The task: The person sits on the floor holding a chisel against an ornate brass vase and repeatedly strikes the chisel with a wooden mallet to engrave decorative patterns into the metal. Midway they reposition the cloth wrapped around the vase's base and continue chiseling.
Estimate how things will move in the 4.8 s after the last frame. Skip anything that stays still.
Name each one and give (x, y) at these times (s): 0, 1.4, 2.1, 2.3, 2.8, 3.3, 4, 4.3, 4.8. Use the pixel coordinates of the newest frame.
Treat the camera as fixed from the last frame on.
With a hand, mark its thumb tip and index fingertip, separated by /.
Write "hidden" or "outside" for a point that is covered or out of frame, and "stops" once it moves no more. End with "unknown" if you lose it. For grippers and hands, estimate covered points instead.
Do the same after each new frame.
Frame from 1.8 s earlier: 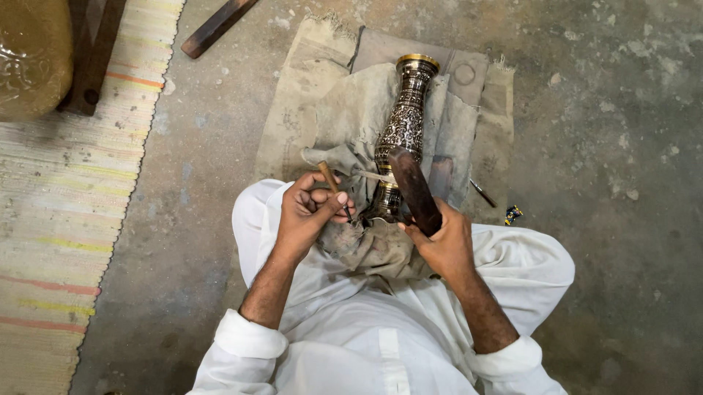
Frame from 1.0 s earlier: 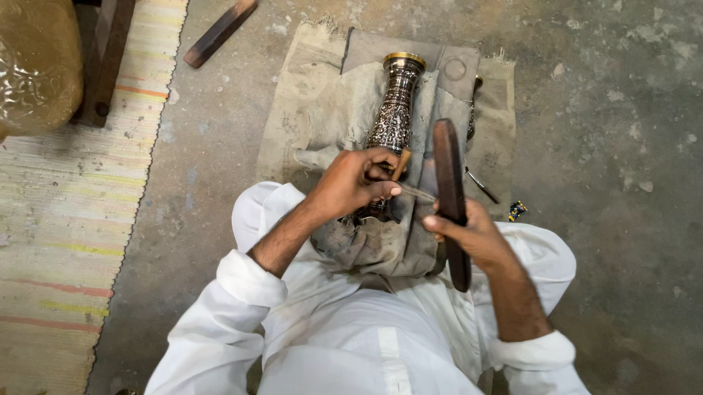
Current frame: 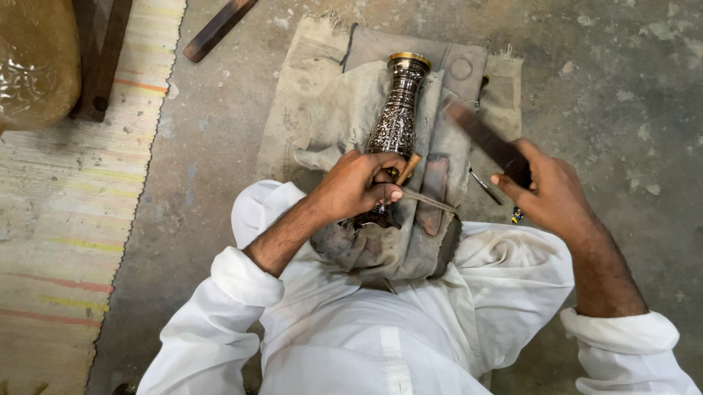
wooden-handled chisel: (403, 177) (398, 177) (394, 176) (391, 176) (388, 176) (373, 170) (405, 175) stops
dark wooden mallet stick: (494, 148) (506, 164) (494, 123) (504, 138) (513, 137) (472, 160) (495, 154) (508, 173) (518, 156)
left hand: (403, 194)/(406, 169) (397, 195)/(402, 168) (392, 192)/(397, 166) (390, 191)/(396, 168) (386, 192)/(392, 171) (377, 183)/(377, 161) (405, 191)/(408, 166) stops
right hand: (494, 188)/(503, 168) (502, 174)/(499, 154) (501, 163)/(504, 139) (505, 157)/(503, 136) (507, 152)/(500, 126) (467, 199)/(477, 181) (501, 185)/(503, 159) (505, 183)/(510, 166) (512, 187)/(519, 166)

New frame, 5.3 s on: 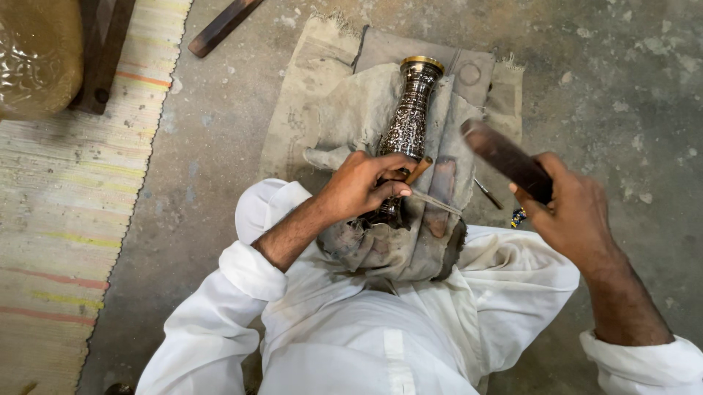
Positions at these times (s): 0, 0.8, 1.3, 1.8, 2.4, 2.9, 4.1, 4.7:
wooden-handled chisel: (412, 177) (395, 171) (400, 176) (402, 176) (402, 179) (402, 179) (343, 173) (349, 172)
dark wooden mallet stick: (514, 166) (499, 177) (502, 141) (525, 163) (511, 144) (528, 171) (388, 220) (405, 195)
left hand: (411, 192)/(414, 165) (397, 186)/(399, 162) (399, 190)/(402, 162) (398, 192)/(401, 167) (397, 193)/(402, 168) (400, 192)/(405, 167) (352, 182)/(345, 166) (357, 185)/(353, 164)
right hand: (515, 190)/(526, 172) (512, 201)/(515, 185) (515, 169)/(510, 145) (519, 173)/(513, 149) (523, 170)/(528, 148) (526, 185)/(522, 160) (398, 239)/(416, 217) (401, 228)/(416, 207)

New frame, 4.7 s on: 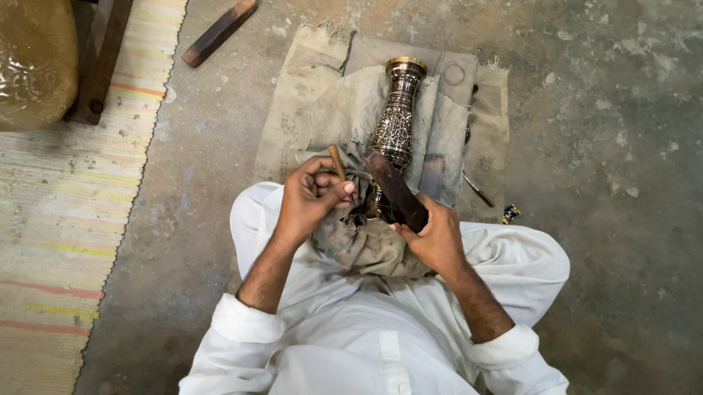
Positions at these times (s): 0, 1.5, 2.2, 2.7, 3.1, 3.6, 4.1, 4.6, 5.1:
wooden-handled chisel: (342, 172) (398, 176) (395, 177) (393, 177) (391, 178) (405, 176) stops
dark wooden mallet stick: (398, 194) (498, 166) (485, 124) (483, 137) (498, 153) (468, 169) (492, 157) (497, 179) (502, 168)
left hand: (349, 185)/(345, 165) (398, 197)/(400, 169) (394, 194)/(398, 171) (392, 194)/(393, 169) (387, 193)/(392, 169) (401, 193)/(405, 168) stops
right hand: (395, 227)/(409, 206) (489, 176)/(492, 156) (485, 167)/(494, 148) (489, 161)/(493, 141) (489, 161)/(489, 139) (471, 195)/(486, 185) (495, 187)/(500, 168) (494, 189)/(501, 173) (502, 191)/(512, 173)

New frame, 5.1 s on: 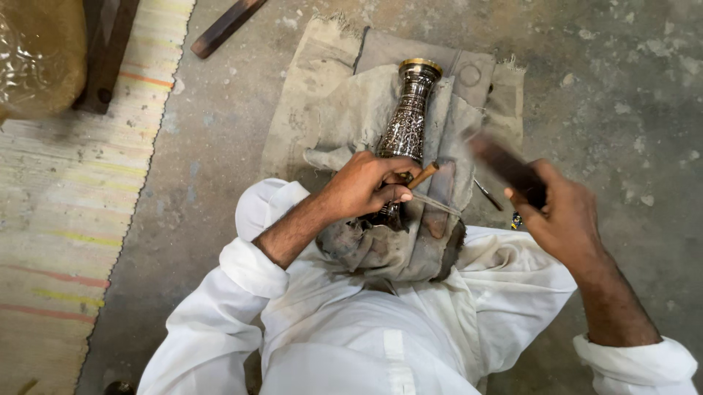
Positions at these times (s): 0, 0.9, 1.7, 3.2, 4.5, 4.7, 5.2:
wooden-handled chisel: (416, 181) (414, 179) (403, 180) (403, 183) (398, 175) (399, 172) (345, 165)
dark wooden mallet stick: (514, 173) (517, 182) (514, 169) (534, 171) (528, 147) (527, 146) (459, 176)
left hand: (413, 199)/(419, 172) (411, 193)/(418, 170) (400, 194)/(403, 169) (397, 195)/(404, 172) (398, 187)/(397, 166) (399, 189)/(399, 167) (354, 175)/(350, 162)
right hand: (513, 198)/(524, 179) (512, 194)/(519, 176) (508, 176)/(508, 150) (524, 181)/(524, 152) (515, 154)/(504, 131) (516, 154)/(500, 132) (449, 213)/(470, 195)

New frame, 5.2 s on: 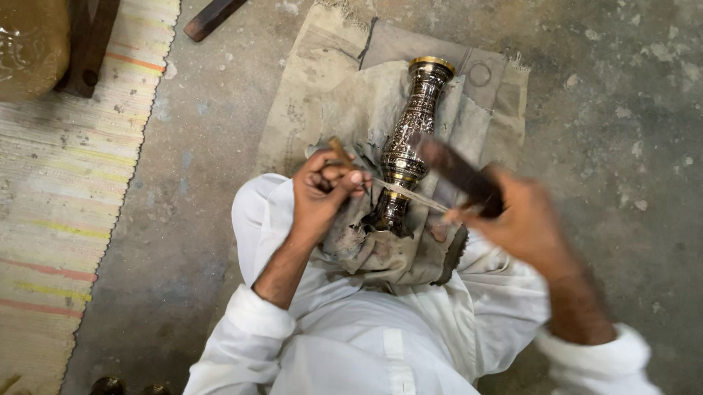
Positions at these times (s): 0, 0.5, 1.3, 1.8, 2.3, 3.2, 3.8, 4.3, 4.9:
wooden-handled chisel: (347, 162) (335, 185) (412, 177) (415, 180) (412, 179) (410, 180) (389, 170) (347, 174) (403, 172)
dark wooden mallet stick: (464, 179) (407, 212) (478, 212) (506, 153) (499, 153) (518, 172) (509, 179) (410, 209) (459, 200)
left hand: (356, 173)/(352, 160) (341, 191)/(339, 180) (410, 196)/(413, 170) (412, 200)/(418, 172) (408, 199)/(413, 172) (406, 201)/(413, 171) (393, 184)/(397, 161) (354, 188)/(352, 170) (401, 189)/(406, 168)
right hand: (452, 216)/(474, 198) (404, 231)/(423, 220) (470, 226)/(461, 211) (495, 184)/(510, 167) (497, 187)/(513, 168) (509, 183)/(505, 157) (498, 190)/(499, 177) (402, 233)/(422, 218) (438, 222)/(440, 203)

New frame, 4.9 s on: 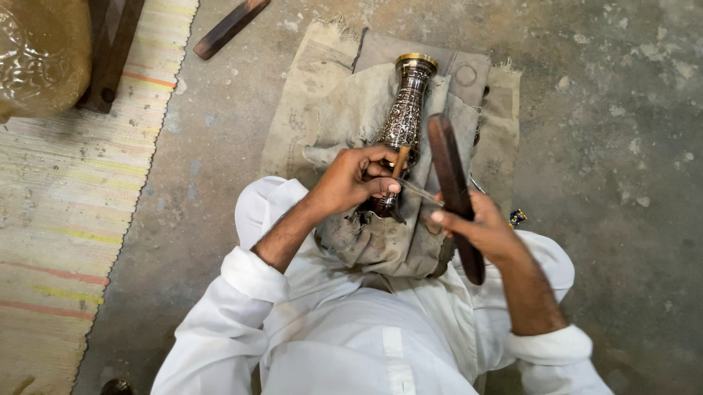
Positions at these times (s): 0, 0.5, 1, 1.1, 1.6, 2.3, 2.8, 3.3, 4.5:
dark wooden mallet stick: (455, 197) (489, 138) (489, 136) (509, 153) (514, 152) (487, 115) (474, 162) (505, 156) (519, 163)
right hand: (435, 218)/(437, 201) (494, 174)/(498, 148) (498, 170)/(495, 141) (501, 165)/(494, 140) (502, 162)/(498, 137) (498, 151)/(496, 126) (482, 186)/(493, 173) (505, 175)/(503, 147) (514, 172)/(518, 148)

